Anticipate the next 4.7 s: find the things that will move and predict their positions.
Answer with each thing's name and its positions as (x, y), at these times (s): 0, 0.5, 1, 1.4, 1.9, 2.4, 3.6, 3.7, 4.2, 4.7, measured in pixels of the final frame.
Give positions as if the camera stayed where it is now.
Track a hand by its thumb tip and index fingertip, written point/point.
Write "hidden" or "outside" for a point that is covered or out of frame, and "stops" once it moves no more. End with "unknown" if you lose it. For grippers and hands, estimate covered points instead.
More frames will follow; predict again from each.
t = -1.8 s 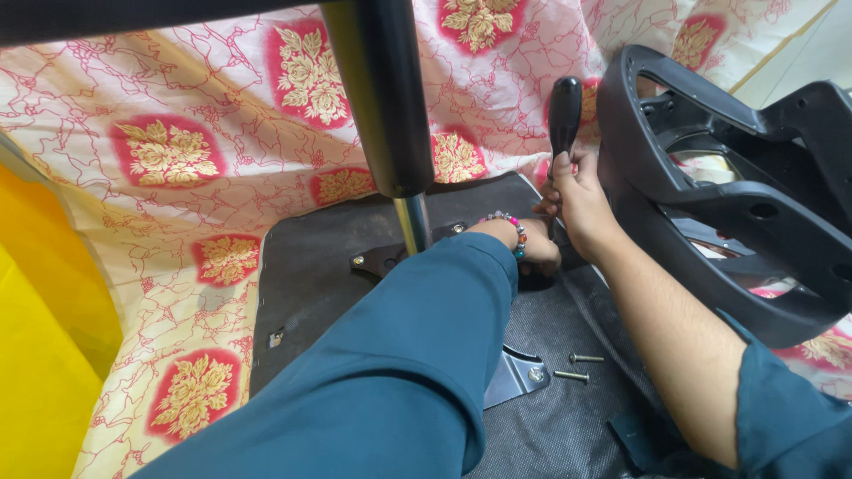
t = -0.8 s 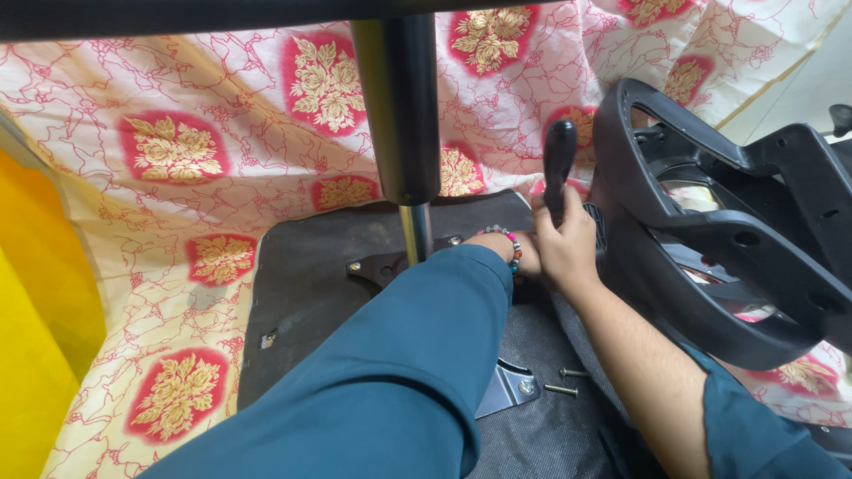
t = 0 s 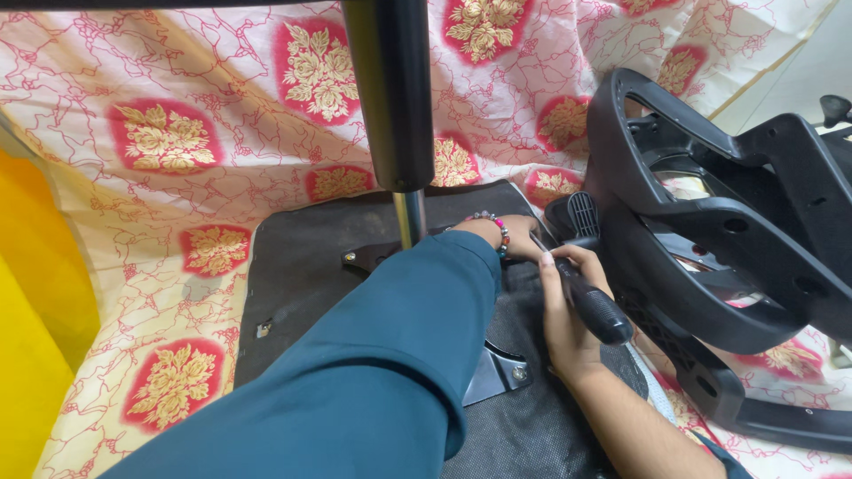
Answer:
black-handled screwdriver: (580, 290) (590, 287) (575, 278) (576, 261) (557, 266) (558, 269) stops
left hand: (545, 262)/(533, 240) (552, 240)/(535, 255) (539, 243)/(539, 231) (544, 237)/(538, 230) (536, 236)/(532, 227) (537, 240)/(541, 234) (534, 242)/(535, 235) stops
right hand: (546, 261)/(553, 258) (563, 249)/(567, 240) (551, 246)/(560, 240) (548, 237)/(553, 227) (535, 247)/(545, 230) (535, 249)/(546, 238) stops

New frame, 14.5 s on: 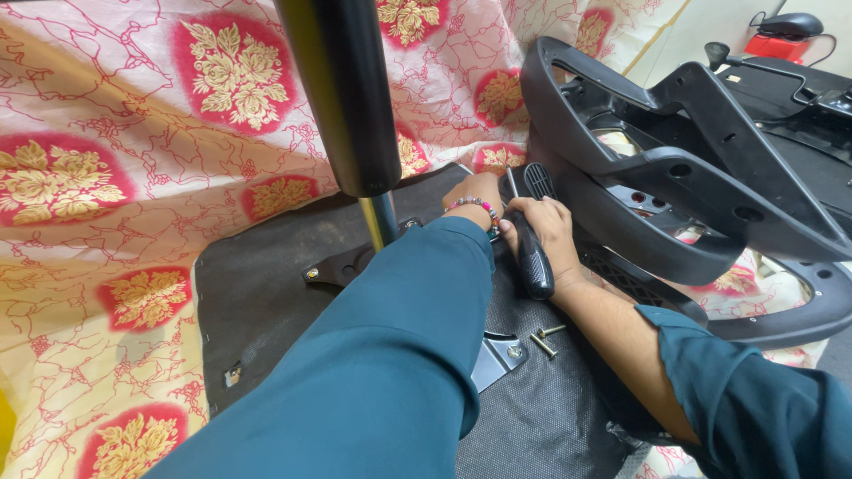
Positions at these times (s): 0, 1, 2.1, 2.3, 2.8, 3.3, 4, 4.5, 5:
black-handled screwdriver: (527, 241) (560, 220) (752, 253) (734, 245) (657, 223) (523, 212) (300, 183) (308, 190) (300, 189)
left hand: (493, 200)/(491, 189) (506, 227)/(510, 221) (548, 307)/(548, 301) (569, 314)/(569, 297) (482, 342)/(487, 322) (307, 357)/(298, 346) (304, 244)/(304, 223) (328, 225)/(320, 214) (314, 222)/(308, 212)
right hand: (501, 223)/(510, 211) (527, 205)/(524, 198) (704, 242)/(685, 266) (686, 242)/(668, 264) (621, 241)/(623, 223) (478, 241)/(484, 224) (296, 205)/(293, 155) (298, 216)/(291, 168) (292, 215)/(291, 170)

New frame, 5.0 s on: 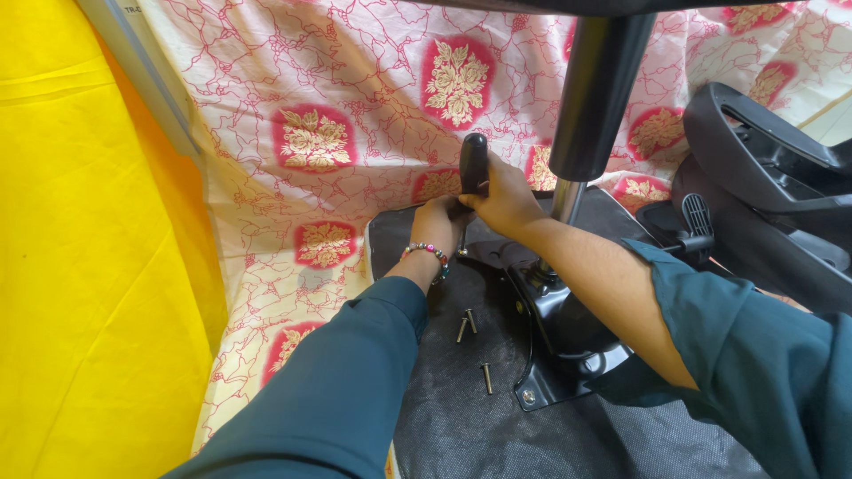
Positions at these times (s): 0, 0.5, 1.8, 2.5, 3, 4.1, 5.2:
right hand: (464, 201)/(473, 164) (450, 175)/(468, 166) (454, 179)/(478, 160) (455, 179)/(477, 168) (453, 182)/(472, 171) (455, 177)/(485, 157) (463, 163)/(471, 150)

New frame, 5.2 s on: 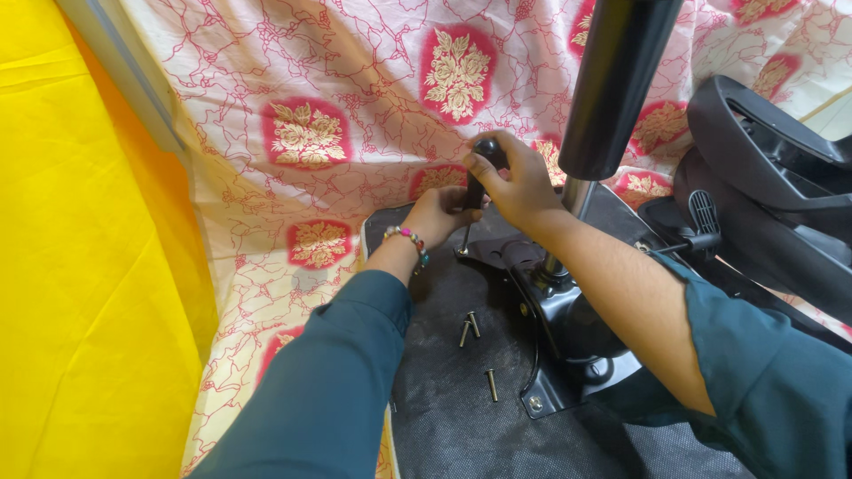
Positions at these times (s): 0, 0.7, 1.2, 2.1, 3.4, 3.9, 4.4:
right hand: (469, 160)/(477, 146) (475, 151)/(477, 155) (488, 142)/(473, 142) (483, 135)/(471, 140) (492, 133)/(474, 149) (482, 143)/(478, 137) (476, 151)/(469, 138)

